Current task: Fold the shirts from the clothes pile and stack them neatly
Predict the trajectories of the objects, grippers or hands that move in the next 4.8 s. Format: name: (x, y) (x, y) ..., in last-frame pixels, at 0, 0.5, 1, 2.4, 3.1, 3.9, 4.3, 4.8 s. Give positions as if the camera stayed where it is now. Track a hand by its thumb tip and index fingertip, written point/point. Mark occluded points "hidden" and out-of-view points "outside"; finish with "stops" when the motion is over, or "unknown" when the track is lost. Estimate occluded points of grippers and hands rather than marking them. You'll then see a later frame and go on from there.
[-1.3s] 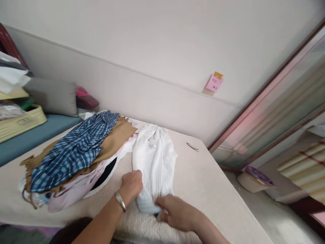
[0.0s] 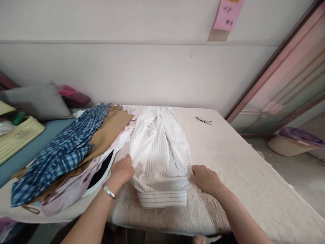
white pinstriped shirt: (160, 155) (161, 154) (166, 137) (166, 144) stops
left hand: (126, 166)/(128, 162) (138, 151)/(139, 149) (121, 140)/(126, 135) (119, 143)/(111, 145) (145, 167)/(151, 168) (155, 164)/(149, 171) (158, 172)/(154, 171) (156, 171)/(155, 169)
right hand: (197, 176)/(194, 178) (184, 161)/(190, 151) (221, 147)/(222, 145) (222, 153)/(227, 155) (196, 168)/(194, 171) (191, 162)/(195, 168) (186, 173)/(191, 169) (187, 168)/(195, 170)

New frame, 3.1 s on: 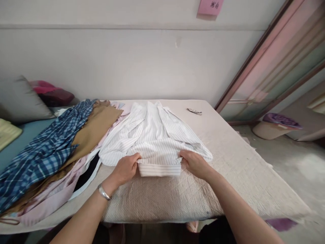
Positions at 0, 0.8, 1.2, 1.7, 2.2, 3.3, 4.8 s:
left hand: (134, 163)/(141, 163) (144, 159)/(140, 167) (147, 167)/(143, 166) (145, 166)/(144, 164) (122, 182)/(116, 181) unknown
right hand: (186, 159)/(183, 162) (181, 153)/(185, 159) (176, 165)/(181, 160) (177, 160)/(184, 161) (194, 173)/(197, 170) unknown

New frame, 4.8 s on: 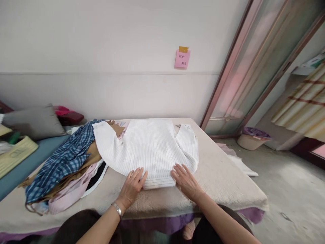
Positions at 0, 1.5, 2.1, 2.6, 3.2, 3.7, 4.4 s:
white pinstriped shirt: (151, 149) (158, 160) (158, 160) (156, 156) (153, 157) (147, 157) (153, 150)
left hand: (137, 181)/(147, 173) (140, 165)/(135, 154) (140, 164)/(136, 156) (113, 166)/(104, 164) (107, 174)/(101, 173) (108, 162)/(109, 164) (118, 164)/(119, 162)
right hand: (179, 178)/(172, 174) (233, 164)/(236, 168) (191, 149)/(193, 150) (205, 188)/(199, 188) (182, 178)/(181, 172) (155, 155)/(157, 158) (130, 135)/(131, 134)

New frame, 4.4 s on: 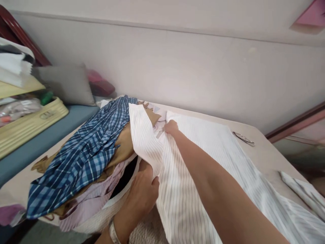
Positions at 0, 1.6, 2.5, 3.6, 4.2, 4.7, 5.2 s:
white pinstriped shirt: (208, 169) (214, 167) (229, 189) (223, 186) (222, 185) (222, 182) (224, 183)
right hand: (165, 127)/(167, 126) (187, 128)/(192, 125) (205, 216)/(205, 203) (173, 137)/(172, 139) (254, 199)/(258, 196) (223, 196)/(224, 195) (222, 200)/(221, 197)

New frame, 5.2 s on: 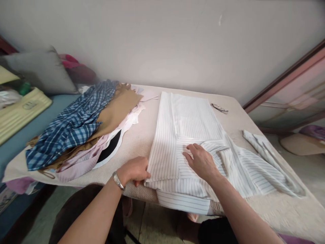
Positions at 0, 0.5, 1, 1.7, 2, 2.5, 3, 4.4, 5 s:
white pinstriped shirt: (187, 139) (187, 137) (187, 136) (184, 138) (186, 138) (185, 140) (189, 138) (188, 129) (185, 126)
left hand: (148, 177)/(142, 179) (163, 157)/(162, 146) (161, 156)/(158, 144) (155, 151)/(157, 142) (164, 158)/(160, 145) (152, 146)/(154, 146) (158, 152)/(157, 142) (157, 153)/(158, 141) (159, 156)/(158, 143)
right hand: (187, 152)/(187, 151) (186, 155)/(184, 153) (186, 146)/(185, 145) (175, 132)/(176, 131) (175, 132)/(175, 131) (193, 178)/(178, 165) (194, 174)/(185, 174) (170, 104)/(175, 102) (156, 100)/(161, 97)

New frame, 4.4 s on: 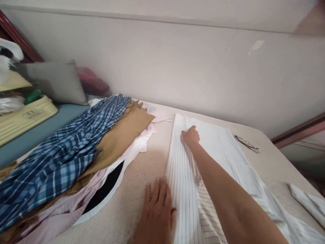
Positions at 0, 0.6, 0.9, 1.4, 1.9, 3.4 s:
white pinstriped shirt: (213, 173) (207, 166) (203, 163) (209, 179) (219, 207) (221, 208)
left hand: (168, 206)/(170, 185) (169, 208)/(170, 188) (170, 208)/(170, 189) (169, 210)/(173, 193) (157, 226)/(155, 233) (191, 234)/(193, 211)
right hand: (185, 130)/(192, 128) (169, 123)/(174, 119) (169, 117)/(175, 114) (165, 148)/(172, 139) outside outside/(243, 234)

